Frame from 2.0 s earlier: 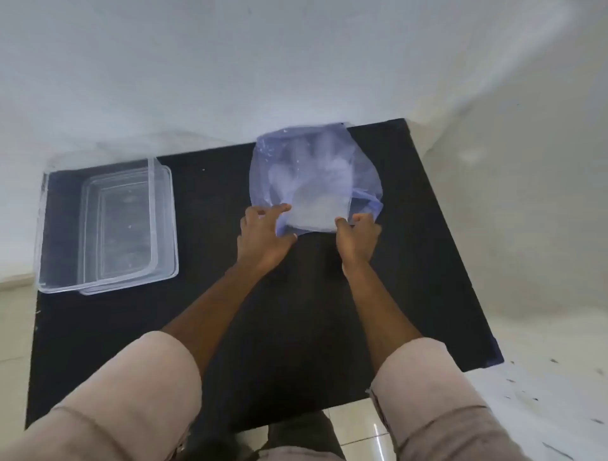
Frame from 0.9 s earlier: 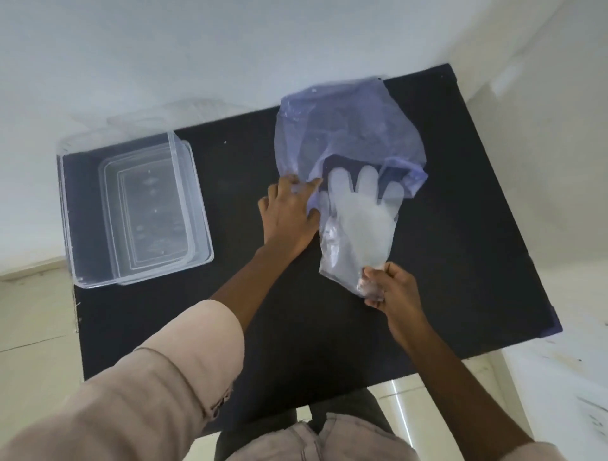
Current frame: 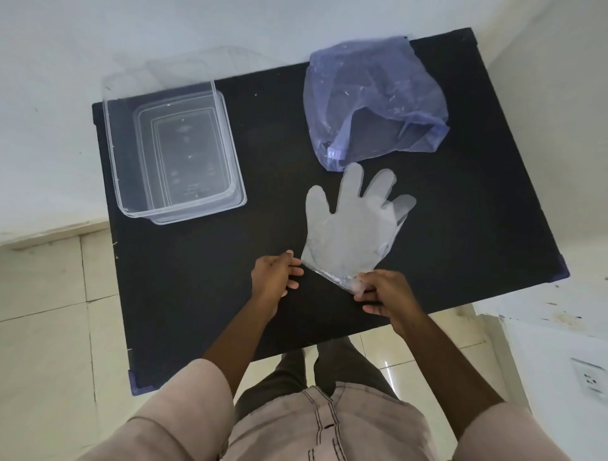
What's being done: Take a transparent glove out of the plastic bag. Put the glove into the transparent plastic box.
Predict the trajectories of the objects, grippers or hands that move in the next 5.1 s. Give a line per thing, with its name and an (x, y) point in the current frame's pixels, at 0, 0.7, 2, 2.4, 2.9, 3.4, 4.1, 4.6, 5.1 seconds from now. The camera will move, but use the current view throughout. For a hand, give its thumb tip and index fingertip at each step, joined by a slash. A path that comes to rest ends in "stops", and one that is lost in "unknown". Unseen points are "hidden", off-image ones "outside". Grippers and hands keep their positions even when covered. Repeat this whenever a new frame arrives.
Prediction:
transparent plastic glove: (352, 231) (356, 220) (397, 166) (405, 197) (405, 220) (386, 208) (342, 177) (352, 136) (311, 130)
left hand: (290, 252)/(299, 263) (314, 240)/(314, 247) (343, 272)/(338, 234) (396, 166)/(379, 82) (363, 156)/(352, 145) (371, 145)/(376, 137) (299, 107)/(301, 113) (319, 86)/(315, 86) (231, 49)/(251, 74)
right hand: (361, 275)/(356, 278) (313, 266)/(330, 247) (425, 147)/(421, 155) (437, 134)/(439, 150) (444, 153)/(434, 166) (421, 163)/(415, 148) (410, 112)/(398, 110) (416, 58)/(404, 68) (338, 43)/(333, 51)

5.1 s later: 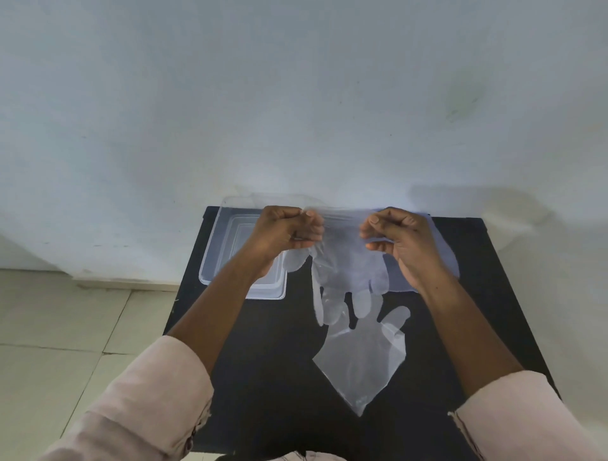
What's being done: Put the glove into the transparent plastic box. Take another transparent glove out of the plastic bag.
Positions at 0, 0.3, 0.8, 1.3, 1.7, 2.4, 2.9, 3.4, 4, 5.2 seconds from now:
transparent plastic glove: (344, 259) (284, 233) (239, 183) (241, 182) (253, 228) (251, 249) (249, 255) stops
transparent plastic glove: (362, 358) (362, 358) (362, 358) (362, 358) (362, 358) (362, 358) (362, 358) (362, 358) (364, 351) (375, 303)
left hand: (311, 210)/(316, 222) (250, 182)/(259, 192) (208, 142)/(218, 144) (217, 197)/(225, 199) (233, 249)/(236, 257) (232, 267)/(230, 269) (279, 237)/(281, 227) (340, 329)/(345, 324) (324, 356)/(329, 347) (346, 284)/(346, 281)
right hand: (368, 219)/(364, 222) (308, 190)/(300, 196) (264, 143)/(256, 148) (261, 202)/(260, 204) (266, 247)/(268, 250) (266, 272)/(270, 276) (301, 245)/(300, 236) (373, 334)/(370, 330) (356, 374)/(368, 371) (398, 294)/(399, 287)

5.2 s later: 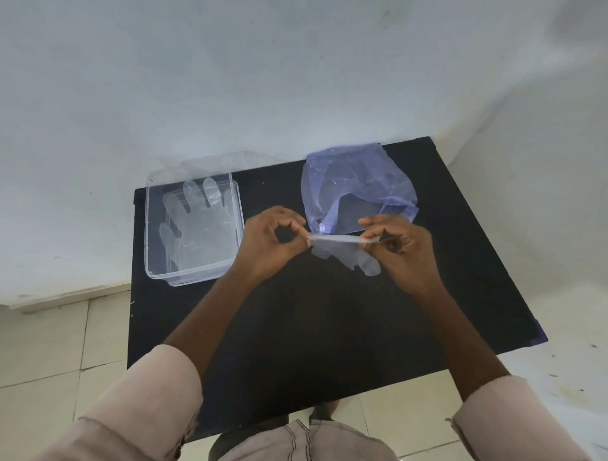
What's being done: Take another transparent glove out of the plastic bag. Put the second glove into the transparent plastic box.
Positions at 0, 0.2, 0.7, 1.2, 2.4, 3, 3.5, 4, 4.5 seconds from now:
transparent plastic glove: (342, 250) (343, 236) (353, 223) (358, 217) (239, 199) (152, 133) (196, 193) (207, 221) (208, 227)
left hand: (308, 240)/(308, 237) (308, 224)/(309, 224) (309, 263)/(312, 248) (345, 202)/(347, 181) (180, 163)/(192, 168) (86, 98)/(96, 96) (166, 221)/(171, 227) (183, 252)/(186, 249) (184, 249)/(186, 244)
right hand: (363, 237)/(363, 229) (371, 215)/(371, 215) (390, 195)/(387, 199) (399, 190)/(398, 197) (244, 150)/(240, 157) (146, 84)/(151, 94) (206, 207)/(208, 212) (212, 249)/(218, 237) (228, 239)/(218, 241)

